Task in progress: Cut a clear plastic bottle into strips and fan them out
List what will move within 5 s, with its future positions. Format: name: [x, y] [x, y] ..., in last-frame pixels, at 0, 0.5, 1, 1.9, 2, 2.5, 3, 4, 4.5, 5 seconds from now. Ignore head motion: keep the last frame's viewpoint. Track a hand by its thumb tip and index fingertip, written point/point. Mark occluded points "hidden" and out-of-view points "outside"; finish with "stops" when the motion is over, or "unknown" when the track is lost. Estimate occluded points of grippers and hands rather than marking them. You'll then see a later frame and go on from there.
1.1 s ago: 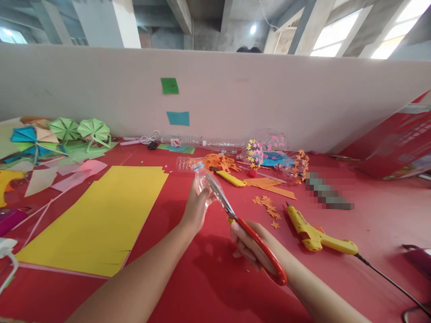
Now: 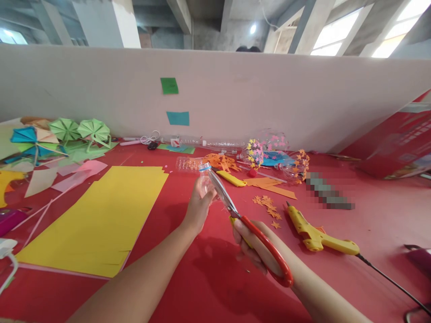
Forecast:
clear plastic bottle top: [208, 183] [208, 184] [194, 178] [190, 181] [190, 180] [189, 181] [192, 182] [191, 181] [190, 179] [189, 177]
red and yellow handled scissors: [243, 221] [243, 222] [241, 224] [246, 224] [245, 224] [242, 227] [239, 227] stops
left hand: [216, 185]/[210, 177] [217, 185]/[211, 177] [206, 181]/[201, 177] [192, 177]/[191, 178] [192, 177]/[191, 178] [194, 180]/[192, 179] [198, 178]/[196, 178] [198, 178]/[194, 177] [196, 178]/[192, 175] [196, 176]/[192, 173]
right hand: [234, 215]/[241, 243] [228, 220]/[243, 245] [230, 223]/[237, 247] [229, 233]/[255, 238] [229, 234]/[253, 241] [225, 234]/[247, 247] [226, 229]/[238, 251] [226, 228]/[236, 251] [218, 230]/[237, 253] [227, 227]/[233, 254]

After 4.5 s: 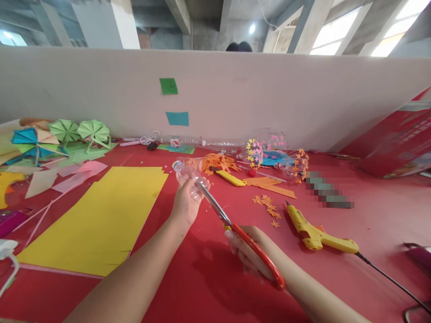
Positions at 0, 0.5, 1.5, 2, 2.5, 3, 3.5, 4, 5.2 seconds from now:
left hand: [196, 177]/[192, 175] [195, 175]/[191, 173] [194, 174]/[190, 172] [195, 175]/[191, 172] [195, 175]/[191, 172] [196, 176]/[194, 174] [197, 179]/[193, 176] [198, 180]/[193, 176] [205, 182]/[200, 177]
right hand: [218, 230]/[237, 252] [226, 226]/[233, 253] [225, 230]/[235, 254] [227, 226]/[233, 255] [227, 230]/[235, 259] [226, 228]/[230, 257] [225, 224]/[226, 253] [223, 227]/[232, 256] [227, 222]/[234, 251]

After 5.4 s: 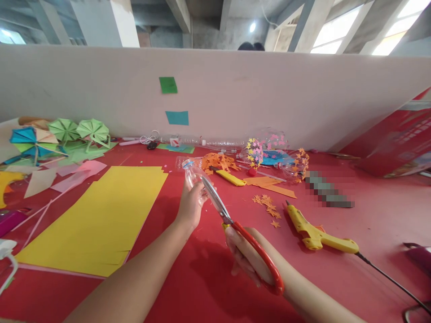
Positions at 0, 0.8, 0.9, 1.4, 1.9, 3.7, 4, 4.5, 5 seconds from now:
clear plastic bottle top: [195, 178] [199, 179] [203, 180] [203, 180] [207, 182] [199, 184] stops
red and yellow handled scissors: [236, 226] [240, 223] [241, 221] [241, 221] [242, 221] [241, 221] [241, 221] [242, 221] [241, 218]
left hand: [204, 182]/[199, 175] [210, 183]/[204, 175] [213, 184]/[207, 176] [213, 183]/[208, 177] [216, 186]/[211, 179] [199, 178]/[203, 168] [200, 176]/[204, 174] [195, 176]/[202, 175] [197, 177]/[203, 178]
right hand: [225, 223]/[239, 252] [231, 220]/[241, 248] [232, 219]/[238, 246] [231, 218]/[243, 248] [231, 217]/[244, 248] [232, 220]/[238, 246] [231, 220]/[240, 245] [232, 222]/[241, 246] [236, 217]/[242, 245]

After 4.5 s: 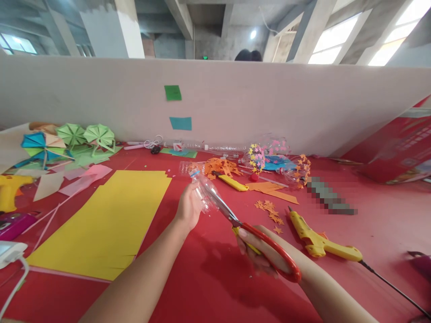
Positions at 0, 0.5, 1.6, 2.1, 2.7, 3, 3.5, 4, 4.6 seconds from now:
clear plastic bottle top: [201, 188] [203, 190] [201, 189] [190, 186] [193, 186] [192, 187] [193, 188] stops
red and yellow handled scissors: [245, 227] [244, 224] [249, 219] [243, 216] [250, 215] [250, 231] [243, 233] stops
left hand: [199, 182]/[205, 180] [201, 183]/[206, 183] [201, 186]/[200, 182] [194, 183]/[189, 182] [199, 183]/[194, 182] [197, 183]/[194, 183] [197, 183]/[195, 183] stops
right hand: [236, 228]/[245, 252] [240, 223]/[246, 251] [237, 221]/[251, 242] [228, 222]/[245, 232] [243, 215]/[247, 238] [242, 237]/[254, 253] [233, 238]/[246, 258] [228, 243]/[245, 256] [228, 245]/[244, 257]

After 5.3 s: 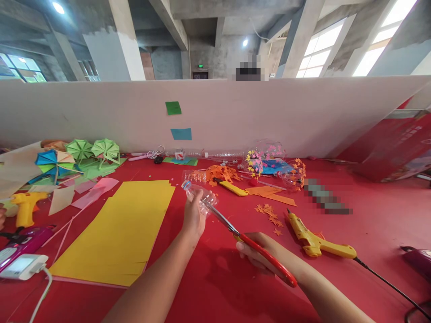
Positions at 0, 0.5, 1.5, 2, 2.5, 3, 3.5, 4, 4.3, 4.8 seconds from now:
clear plastic bottle top: [199, 196] [197, 196] [202, 196] [204, 198] [203, 197] [207, 196] [206, 196] [209, 198] stops
left hand: [203, 190]/[201, 191] [202, 189]/[198, 191] [206, 191]/[201, 192] [210, 192]/[206, 193] [207, 191]/[201, 190] [212, 192]/[210, 193] [212, 193]/[209, 191] [214, 195]/[212, 190] [216, 196]/[213, 191] [218, 198]/[215, 192]
right hand: [231, 247]/[246, 259] [227, 243]/[246, 257] [225, 243]/[245, 256] [228, 236]/[241, 256] [223, 240]/[241, 256] [228, 239]/[244, 256] [227, 238]/[245, 256] [226, 236]/[246, 255] [232, 235]/[246, 257] [228, 236]/[249, 254]

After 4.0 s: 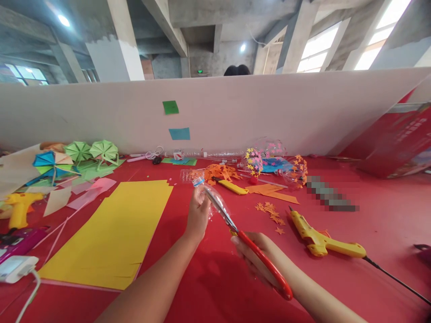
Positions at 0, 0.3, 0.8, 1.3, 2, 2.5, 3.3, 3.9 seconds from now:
clear plastic bottle top: [206, 196] [207, 196] [208, 197] [198, 192] [195, 193] [193, 194] [196, 197] [196, 196]
red and yellow handled scissors: [242, 236] [242, 234] [242, 233] [246, 226] [247, 227] [245, 234] [243, 236] [242, 236]
left hand: [212, 192]/[209, 188] [213, 193]/[211, 189] [216, 195]/[212, 189] [203, 190]/[197, 187] [193, 188]/[195, 188] [195, 188]/[195, 188] [198, 189]/[198, 190] [199, 189]/[197, 189]
right hand: [224, 234]/[245, 254] [230, 232]/[246, 256] [226, 233]/[248, 254] [232, 226]/[245, 246] [231, 233]/[255, 244] [233, 238]/[251, 260] [228, 241]/[248, 258] [227, 243]/[248, 259]

